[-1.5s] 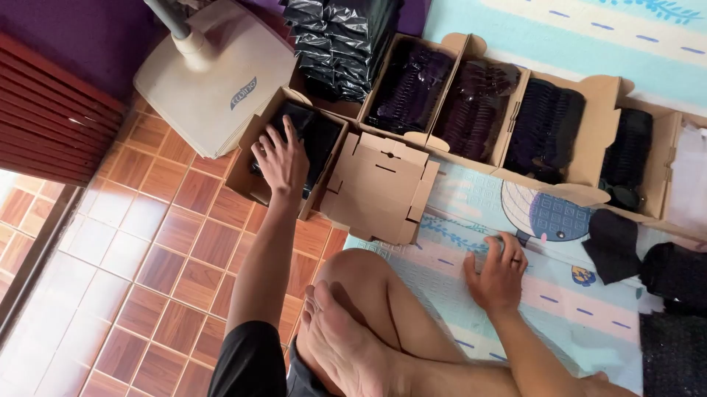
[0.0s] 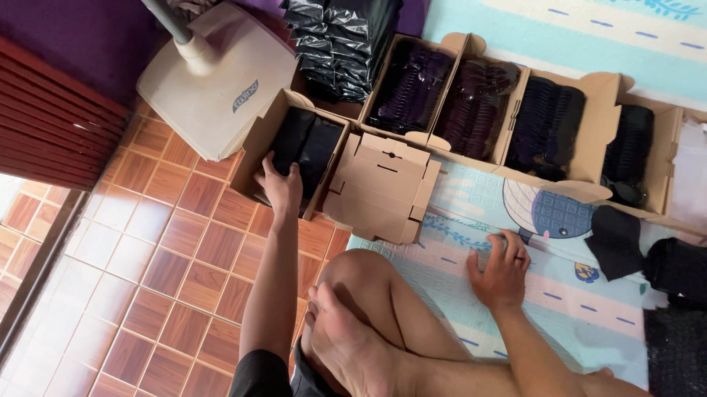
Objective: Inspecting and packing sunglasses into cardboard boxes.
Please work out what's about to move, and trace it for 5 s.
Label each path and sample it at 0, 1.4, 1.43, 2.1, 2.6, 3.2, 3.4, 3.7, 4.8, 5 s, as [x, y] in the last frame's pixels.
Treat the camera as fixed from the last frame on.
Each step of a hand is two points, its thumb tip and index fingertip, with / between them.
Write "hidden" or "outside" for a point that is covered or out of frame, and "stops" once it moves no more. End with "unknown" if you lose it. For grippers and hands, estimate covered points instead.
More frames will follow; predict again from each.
left hand: [296, 165]/[274, 153] [288, 168]/[267, 180] [288, 169]/[266, 181] [514, 232]/[506, 222] [472, 298]/[459, 280] [487, 275]/[475, 253] [487, 273]/[477, 252] stops
right hand: [474, 252]/[489, 241] [472, 252]/[488, 239] [472, 252]/[488, 239] [471, 254]/[491, 235] [524, 224]/[528, 220] [625, 169]/[622, 165] [623, 173]/[617, 170] [623, 174]/[614, 164] [621, 167]/[615, 168] [625, 165]/[616, 166]

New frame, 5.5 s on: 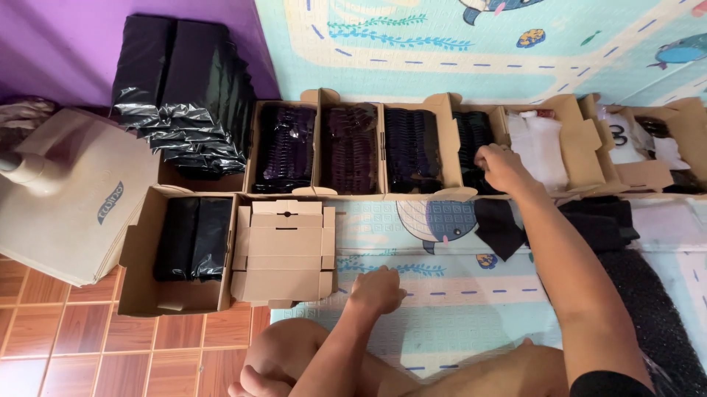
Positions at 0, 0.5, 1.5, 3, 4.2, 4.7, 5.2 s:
black rectangular sunglasses: hidden hidden [482, 164] [433, 320] [439, 271] [477, 305] outside
left hand: [403, 294]/[391, 282] [405, 293]/[392, 277] [403, 289]/[390, 275] [418, 316]/[430, 295] [408, 262]/[415, 253] [406, 309]/[420, 320] outside
right hand: [484, 165]/[477, 159] [483, 175]/[476, 165] [485, 160]/[483, 167] [449, 327]/[447, 323] [474, 287]/[466, 273] [540, 321]/[514, 324] outside

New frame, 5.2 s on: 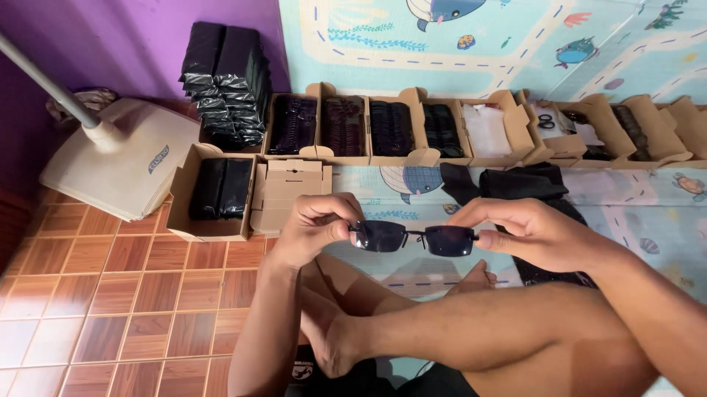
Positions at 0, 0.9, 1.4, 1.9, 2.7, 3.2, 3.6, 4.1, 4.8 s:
black rectangular sunglasses: [415, 237] [424, 224] [449, 170] [454, 165] [464, 200] [445, 158] [449, 161] [438, 175] [435, 182]
left hand: [348, 232]/[355, 233] [380, 187]/[387, 195] [401, 146]/[404, 155] [408, 149]/[417, 157] [417, 175]/[450, 188] [394, 142]/[430, 154] [398, 155]/[419, 148] [384, 154]/[401, 153] [379, 165]/[394, 163]
right hand: [478, 237]/[448, 233] [477, 244]/[445, 240] [494, 185]/[469, 167] [500, 167]/[467, 164] [515, 196]/[468, 201] [506, 156]/[475, 164] [487, 179]/[476, 152] [475, 196]/[464, 165] [480, 212]/[471, 173]

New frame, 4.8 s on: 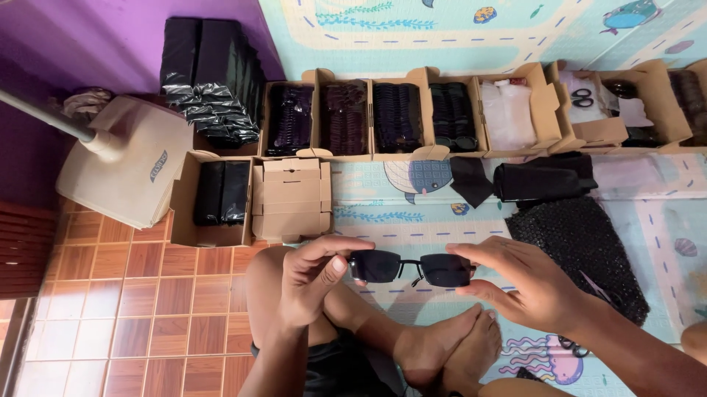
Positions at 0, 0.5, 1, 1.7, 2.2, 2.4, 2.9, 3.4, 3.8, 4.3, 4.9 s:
black rectangular sunglasses: [410, 266] [409, 271] [407, 275] [405, 264] [423, 317] [422, 308] [425, 304] [418, 295] [415, 253] [437, 254] [406, 251]
left hand: [343, 259]/[365, 245] [342, 262]/[364, 248] [338, 267]/[361, 253] [342, 255]/[364, 243] [359, 303]/[407, 297] [360, 298]/[405, 293] [366, 287]/[412, 288] [357, 302]/[403, 285] [360, 264]/[401, 247] [390, 276]/[419, 248] [354, 229]/[373, 224]
right hand: [462, 292]/[454, 250] [474, 283]/[453, 254] [466, 288]/[457, 261] [464, 278]/[449, 249] [485, 326]/[432, 307] [486, 310]/[434, 290] [485, 311]/[427, 284] [477, 283]/[443, 277] [473, 240]/[462, 238] [452, 265]/[466, 226] [450, 291]/[425, 238]

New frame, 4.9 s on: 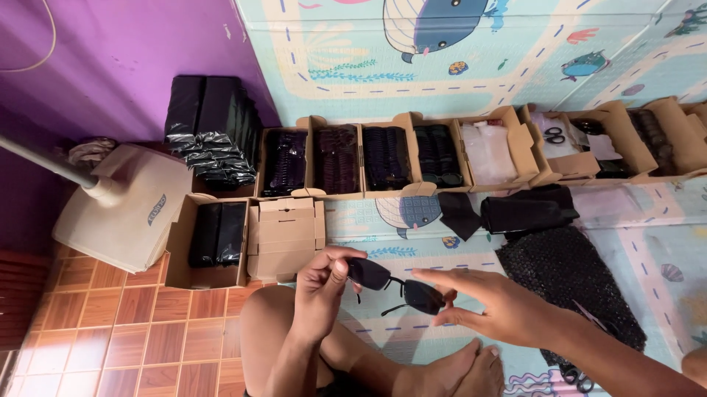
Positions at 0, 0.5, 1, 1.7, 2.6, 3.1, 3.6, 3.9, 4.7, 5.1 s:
black rectangular sunglasses: [395, 283] [401, 280] [417, 243] [422, 252] [429, 271] [399, 288] [405, 306] [430, 253] [445, 244] [450, 247]
left hand: [345, 263]/[363, 258] [346, 258]/[349, 231] [401, 280]/[405, 253] [428, 307]/[416, 248] [392, 295]/[394, 263] [354, 274]/[358, 258] [366, 274]/[373, 261] [374, 272]/[381, 266] [432, 306]/[420, 278] [422, 291]/[426, 292]
right hand: [441, 322]/[414, 270] [425, 333]/[407, 278] [427, 302]/[426, 245] [432, 301]/[430, 265] [460, 281]/[452, 244] [448, 317]/[444, 293] [437, 350]/[405, 306] [438, 302]/[433, 261] [441, 303]/[451, 253] [445, 298]/[455, 257]

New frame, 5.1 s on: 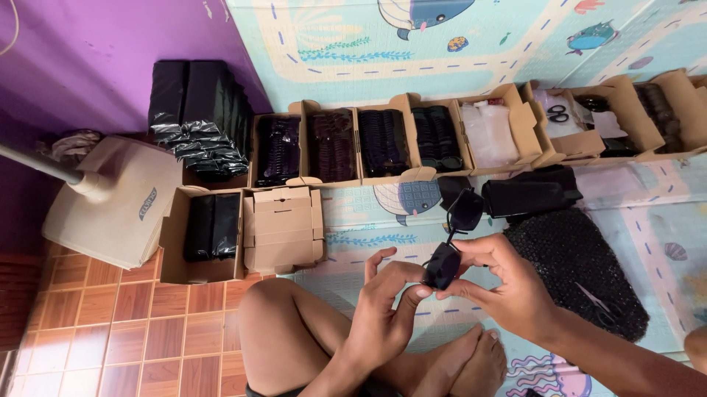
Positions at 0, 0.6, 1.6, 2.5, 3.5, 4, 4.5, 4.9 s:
black rectangular sunglasses: [453, 238] [455, 246] [445, 247] [440, 281] [438, 268] [426, 263] [412, 263] [416, 258]
left hand: [424, 286]/[429, 286] [405, 277]/[414, 282] [396, 274]/[400, 277] [407, 332]/[433, 274] [396, 305]/[414, 269] [370, 278]/[380, 264] [354, 263]/[359, 258] [355, 258]/[360, 258]
right hand: [449, 291]/[458, 247] [463, 273]/[456, 255] [467, 260]/[484, 215] [472, 265]/[461, 229] [473, 264]/[469, 226] [473, 271]/[477, 242] [477, 271]/[472, 259] [481, 267]/[477, 256]

